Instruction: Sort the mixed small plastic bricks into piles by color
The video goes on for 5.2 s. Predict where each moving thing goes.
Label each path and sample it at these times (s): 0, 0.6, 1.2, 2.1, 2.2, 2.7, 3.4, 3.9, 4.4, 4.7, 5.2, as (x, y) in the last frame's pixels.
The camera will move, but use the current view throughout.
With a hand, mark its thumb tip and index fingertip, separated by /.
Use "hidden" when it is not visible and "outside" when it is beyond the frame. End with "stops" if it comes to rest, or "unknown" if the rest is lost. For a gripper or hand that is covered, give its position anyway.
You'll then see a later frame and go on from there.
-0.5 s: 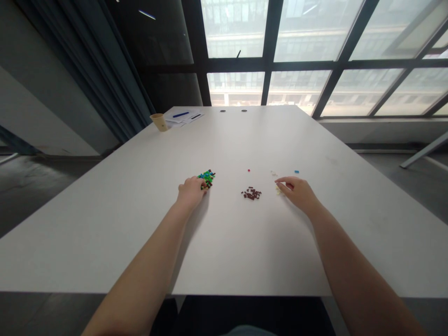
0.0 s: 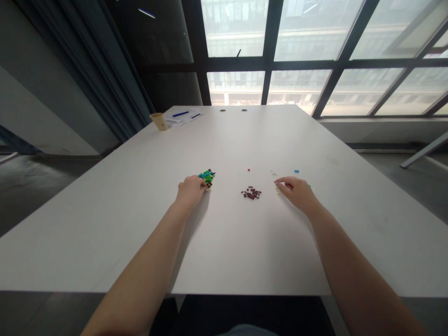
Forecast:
small cream brick: hidden (225, 178) (249, 200) (281, 192) (281, 192) hidden hidden hidden hidden hidden hidden
small cream brick: hidden hidden hidden hidden hidden (213, 188) (243, 194) (248, 200) (249, 204) (286, 182) (287, 187)
left hand: (205, 187)/(206, 188) (226, 182)/(225, 179) (249, 201)/(250, 197) (250, 199)/(248, 198) (249, 197)/(246, 196) (210, 188)/(214, 187) (244, 194)/(245, 191) (250, 202)/(250, 200) (251, 205)/(247, 196) (248, 202)/(245, 194) (237, 190)/(236, 185)
right hand: (279, 183)/(275, 184) (278, 185)/(273, 184) (260, 200)/(256, 192) (282, 193)/(282, 191) (283, 192)/(282, 189) (285, 179)/(286, 184) (277, 181)/(277, 186) (259, 196)/(256, 198) (251, 204)/(245, 202) (287, 183)/(285, 180) (289, 186)/(287, 182)

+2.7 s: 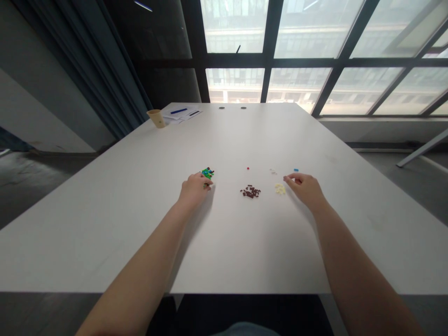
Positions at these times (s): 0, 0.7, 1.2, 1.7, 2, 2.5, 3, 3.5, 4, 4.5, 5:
small cream brick: (211, 187) (242, 192) (248, 199) (248, 203) (285, 180) (287, 186) hidden hidden hidden hidden hidden
long dark brown brick: hidden hidden hidden hidden hidden hidden hidden hidden (208, 183) (236, 188) (244, 202)
left hand: (209, 187)/(212, 186) (243, 193)/(244, 190) (249, 202)/(249, 199) (250, 204)/(246, 195) (247, 201)/(244, 192) (236, 189)/(235, 184) (210, 183)/(210, 181) (212, 184)/(208, 180) (212, 185)/(209, 184) (236, 193)/(239, 186) (243, 206)/(247, 193)
right hand: (285, 177)/(286, 183) (277, 180)/(277, 185) (259, 195)/(255, 197) (251, 203)/(245, 201) (286, 182)/(285, 179) (289, 184)/(287, 181) (287, 178)/(285, 180) (285, 179)/(283, 182) (284, 179)/(282, 182) (280, 180)/(278, 183) (252, 204)/(245, 199)

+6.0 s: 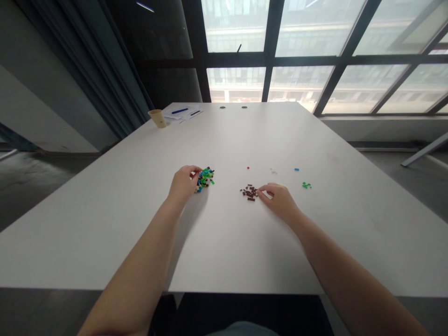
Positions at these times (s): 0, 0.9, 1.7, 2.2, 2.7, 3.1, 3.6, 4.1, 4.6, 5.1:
bright green brick: hidden hidden (233, 181) (246, 194) (296, 174) (301, 183) hidden hidden hidden hidden
left hand: (201, 173)/(205, 173) (218, 184)/(222, 179) (232, 181)/(236, 186) (244, 194)/(245, 197) (244, 193)/(247, 195) (237, 188)/(241, 189) (204, 181)/(203, 181) (211, 178)/(211, 179) (237, 188)/(237, 185) (244, 194)/(246, 189)
right hand: (259, 192)/(257, 195) (264, 187)/(262, 191) (262, 189)/(260, 194) (251, 199)/(246, 190) (296, 176)/(294, 173) (304, 181)/(301, 178) (300, 173)/(299, 174) (297, 173)/(296, 174) (287, 175)/(285, 176) (254, 196)/(249, 189)

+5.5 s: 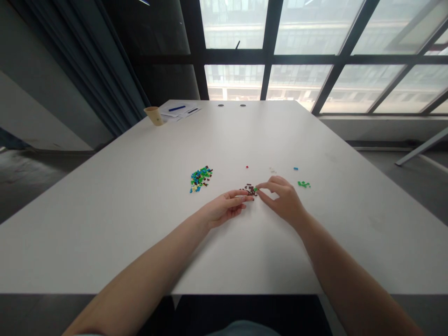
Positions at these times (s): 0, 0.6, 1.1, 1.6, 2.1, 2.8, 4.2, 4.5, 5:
small green brick: (256, 189) (305, 185) (302, 186) hidden hidden hidden hidden hidden hidden
tiny green brick: hidden hidden hidden hidden (235, 192) (243, 200) hidden hidden hidden
left hand: (247, 199)/(248, 194) (244, 196)/(244, 193) (200, 175)/(203, 174) (207, 183)/(209, 185) (237, 194)/(234, 188) (247, 201)/(244, 197) (197, 175)/(200, 175) (201, 179)/(202, 179) (213, 175)/(212, 178)
right hand: (261, 190)/(257, 189) (306, 186)/(306, 185) (304, 189)/(302, 189) (295, 181)/(296, 183) (275, 183)/(274, 186) (247, 202)/(242, 202) (296, 174)/(307, 187) stops

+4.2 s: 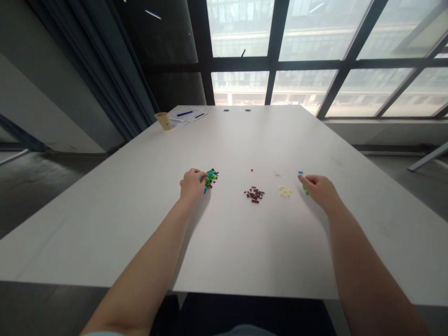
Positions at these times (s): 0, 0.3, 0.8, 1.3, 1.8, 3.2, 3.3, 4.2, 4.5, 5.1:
small green brick: hidden hidden (217, 177) (245, 192) (251, 197) hidden hidden hidden hidden hidden
left hand: (204, 177)/(207, 177) (208, 180)/(208, 181) (220, 177)/(219, 179) (246, 192)/(247, 194) (251, 197)/(251, 199) (213, 182)/(214, 182) (216, 183)/(217, 183) (248, 201)/(246, 196) (248, 207)/(245, 199) (251, 206)/(246, 197)
right hand: (300, 176)/(311, 189) (299, 177)/(312, 189) (297, 178)/(312, 188) (266, 191)/(268, 198) (253, 201)/(249, 198) (306, 175)/(305, 177) (305, 175)/(303, 177) (288, 179)/(287, 182) (283, 181)/(282, 183) (253, 206)/(246, 205)

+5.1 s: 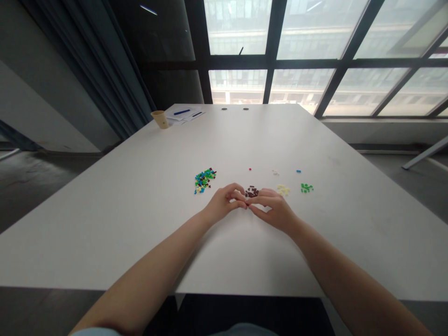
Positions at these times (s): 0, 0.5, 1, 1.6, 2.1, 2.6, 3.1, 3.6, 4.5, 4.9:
small dark brown brick: (247, 205) (259, 199) stops
small dark brown brick: hidden hidden hidden (221, 181) (242, 187) (247, 195) (252, 200) (262, 195) (261, 199) (261, 199)
small dark brown brick: hidden hidden hidden hidden hidden hidden hidden hidden (210, 186) (226, 185)
left hand: (249, 206)/(244, 197) (231, 183)/(230, 178) (209, 180)/(212, 177) (223, 180)/(222, 180) (242, 189)/(241, 186) (250, 197)/(245, 189) (253, 201)/(247, 191) (241, 192)/(236, 181) (210, 189)/(212, 188) (225, 188)/(226, 185)
right hand: (251, 206)/(244, 205) (262, 200)/(256, 200) (275, 187)/(271, 188) (269, 192)/(264, 192) (265, 192)/(261, 192) (265, 192)/(260, 193) (257, 201)/(249, 197) (264, 196)/(261, 195) (271, 186)/(270, 191) (270, 187)/(268, 191)

